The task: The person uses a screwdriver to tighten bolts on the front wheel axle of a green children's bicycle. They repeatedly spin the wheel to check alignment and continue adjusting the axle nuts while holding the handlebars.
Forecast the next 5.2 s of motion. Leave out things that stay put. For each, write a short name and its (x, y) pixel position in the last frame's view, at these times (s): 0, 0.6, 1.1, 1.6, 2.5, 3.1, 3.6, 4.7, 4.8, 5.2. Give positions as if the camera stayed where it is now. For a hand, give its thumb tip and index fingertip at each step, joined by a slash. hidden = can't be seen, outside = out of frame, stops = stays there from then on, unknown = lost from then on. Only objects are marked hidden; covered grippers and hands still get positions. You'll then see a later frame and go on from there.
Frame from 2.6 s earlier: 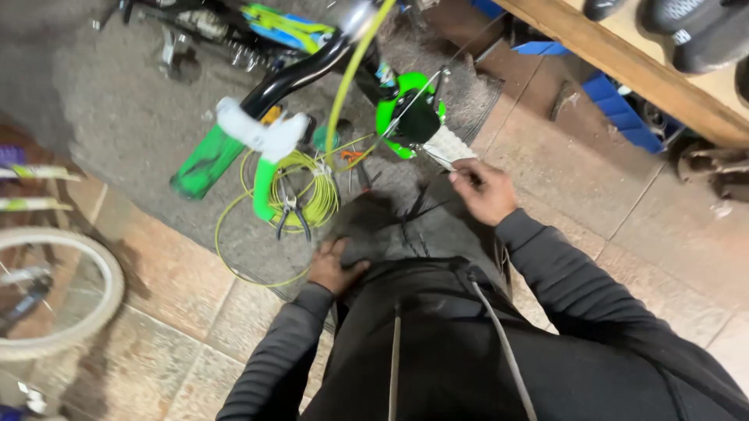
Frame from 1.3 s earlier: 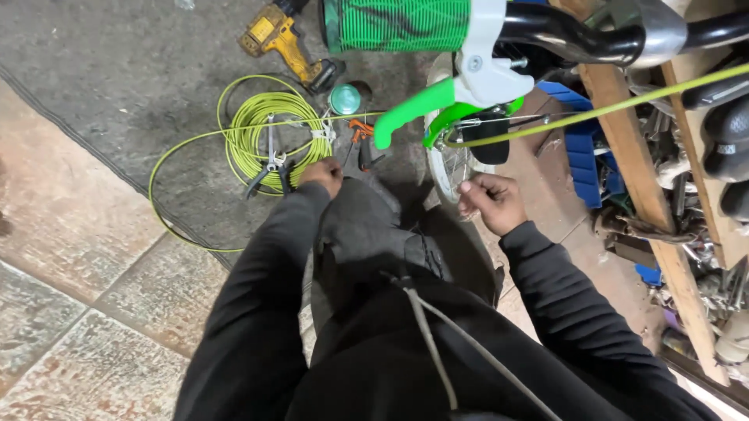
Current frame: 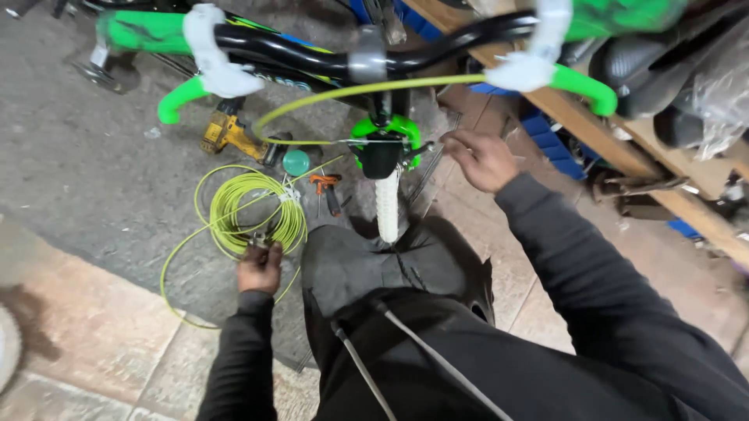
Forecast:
green and black children's bicycle: (351, 82) (356, 86) (332, 84) (324, 85) (309, 91) (299, 92) (296, 92) (310, 92) (308, 89) (292, 92)
small silver wrench: (258, 242) (473, 171) (496, 148) (454, 165) (401, 186) (409, 174) (405, 187) (403, 161) (405, 158) (421, 152)
left hand: (278, 247)/(276, 252) (451, 175)/(453, 169) (476, 160)/(479, 151) (460, 166)/(464, 163) (397, 190)/(396, 191) (402, 161)/(401, 190) (409, 188)/(397, 203) (389, 164)/(383, 154) (389, 161)/(376, 153) (406, 154)/(394, 140)
right hand: (451, 146)/(446, 140) (474, 131)/(472, 148) (447, 124)/(445, 140) (449, 127)/(441, 138) (443, 123)/(444, 139) (441, 130)/(440, 145) (429, 137)/(432, 153) stops

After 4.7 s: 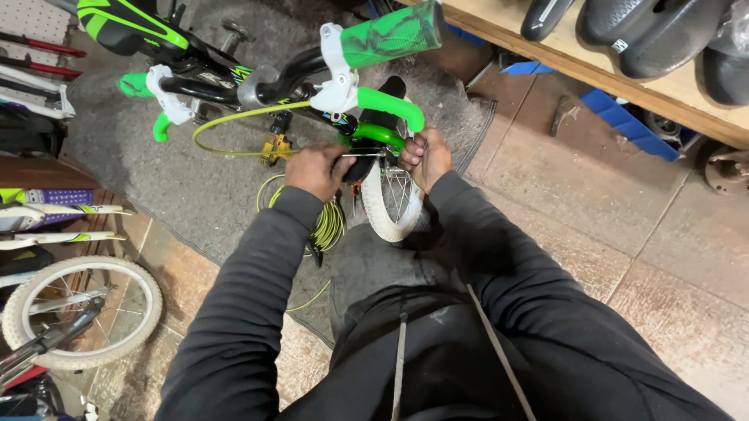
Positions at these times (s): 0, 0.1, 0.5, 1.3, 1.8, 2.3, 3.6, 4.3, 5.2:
green and black children's bicycle: (298, 105) (297, 103) (286, 107) (275, 105) (285, 107) (261, 130) (295, 123) (311, 109) (329, 110)
small silver wrench: (355, 156) (359, 152) (360, 145) (372, 220) (378, 263) (362, 294) (364, 300) hidden (432, 282)
left hand: (352, 159)/(348, 151) (354, 157)/(344, 151) (359, 149)/(348, 137) (418, 212)/(414, 213) (361, 234)/(365, 246) (342, 268)/(350, 277) (346, 275)/(353, 287) (468, 195)/(458, 194) (443, 225)/(455, 240)
right hand: (420, 131)/(425, 144) (419, 130)/(424, 144) (417, 129)/(421, 144) (415, 127)/(419, 142) (484, 123)/(525, 61) (407, 99)/outside (491, 46)/outside (509, 3)/outside outside

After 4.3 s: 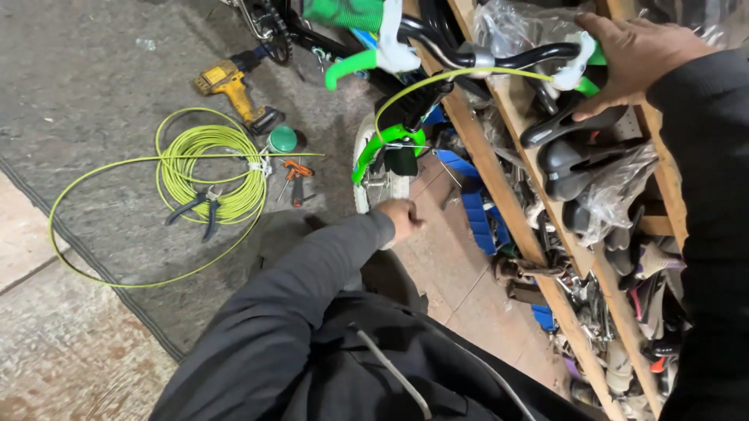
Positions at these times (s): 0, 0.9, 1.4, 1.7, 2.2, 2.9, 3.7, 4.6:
green and black children's bicycle: (404, 82) (383, 91) (538, 92) (442, 80) (473, 82) (472, 60) (415, 55) (409, 84)
small silver wrench: hidden (382, 284) (489, 177) hidden hidden hidden outside (390, 229)
left hand: (425, 222)/(410, 218) (408, 237)/(412, 253) (519, 194)/(493, 206) (467, 68)/(497, 60) (474, 96)/(480, 79) (480, 76)/(479, 61) outside/(513, 20) (400, 242)/(377, 243)
right hand: (582, 118)/(595, 11) (542, 108)/(549, 74) (603, 153)/(656, 116) (411, 217)/(428, 204) (424, 274)/(430, 257) (456, 214)/(456, 209) (442, 154)/(449, 148) (392, 195)/(413, 180)

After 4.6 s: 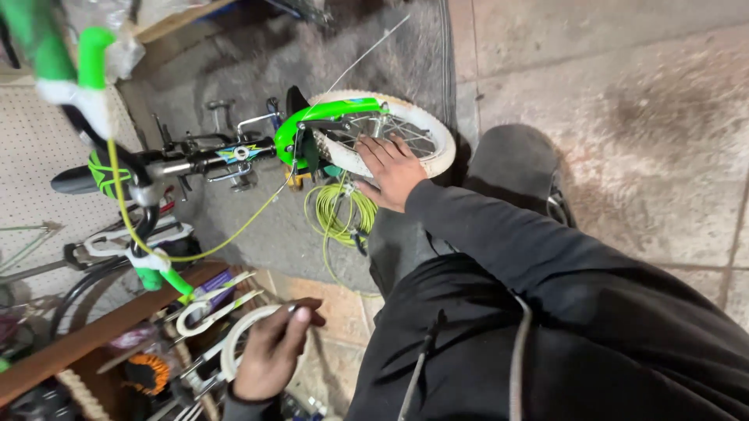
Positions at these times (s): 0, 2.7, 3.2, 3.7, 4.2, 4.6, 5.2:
green and black children's bicycle: (240, 154) hidden hidden hidden (193, 152) (217, 143) (220, 142)
small silver wrench: (293, 309) (264, 324) (268, 326) (279, 319) (276, 208) (271, 132) (280, 129)
left hand: (303, 312)/(316, 304) (264, 314)/(282, 305) (270, 314)/(288, 306) (281, 311)/(297, 302) (290, 211)/(290, 196) (276, 159)/(278, 153) (283, 158)/(286, 156)

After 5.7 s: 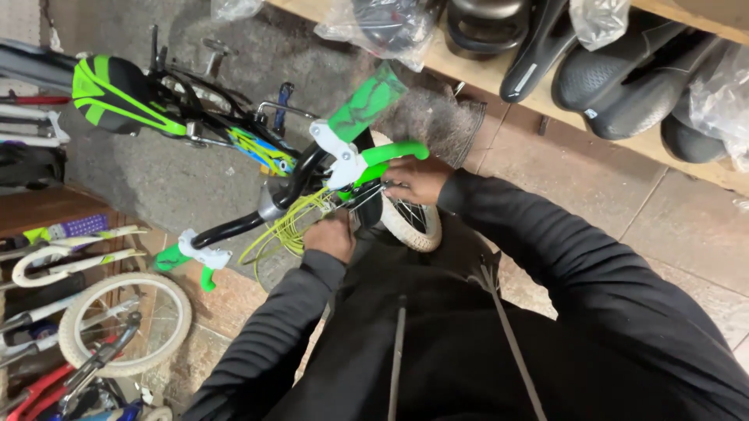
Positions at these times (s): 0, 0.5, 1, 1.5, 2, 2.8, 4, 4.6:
green and black children's bicycle: (281, 164) (282, 169) (282, 169) (285, 169) (310, 154) (305, 122) (290, 149) (226, 205)
small silver wrench: (365, 199) (370, 201) hidden hidden hidden (350, 216) (350, 216) hidden
left hand: (350, 220)/(343, 223) (361, 211)/(354, 215) (384, 198)/(385, 193) (391, 209)/(384, 205) (325, 265)/(324, 260) (350, 307)/(341, 287) (331, 191)/(288, 145) (75, 249)/(26, 178)
right hand: (388, 198)/(383, 180) (391, 200)/(387, 184) (396, 194)/(389, 185) (391, 199)/(380, 183) (392, 264)/(405, 220) (463, 257)/(489, 226) (424, 216)/(446, 180) (475, 290)/(485, 260)

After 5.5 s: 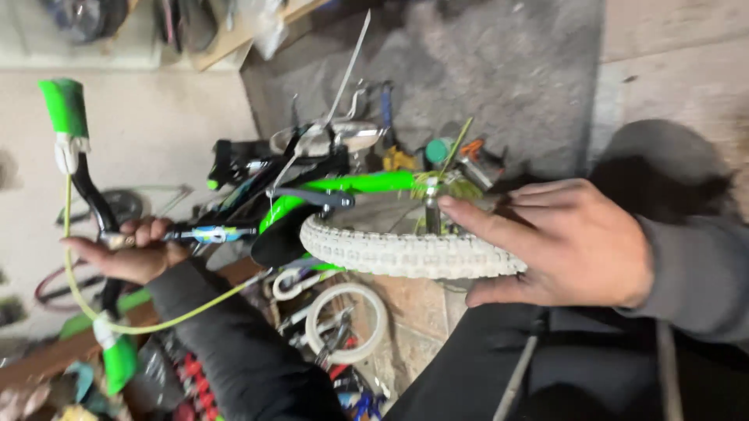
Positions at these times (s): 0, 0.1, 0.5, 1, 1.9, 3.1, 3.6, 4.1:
green and black children's bicycle: (263, 216) (252, 213) (235, 225) (241, 217) (251, 219) (316, 225) (323, 190) (338, 160)
left hand: (60, 245)/(90, 215) (54, 256)/(83, 216) (46, 267)/(94, 238) (48, 277)/(93, 233) (51, 277)/(92, 232) (163, 259)/(170, 231) (167, 211)/(205, 186) (213, 176)/(208, 153)
right hand: (485, 304)/(451, 198) (459, 306)/(422, 199) (390, 322)/(326, 219) (440, 318)/(387, 263) (433, 316)/(381, 252) (597, 178)/(581, 124) (489, 162)/(489, 83) outside

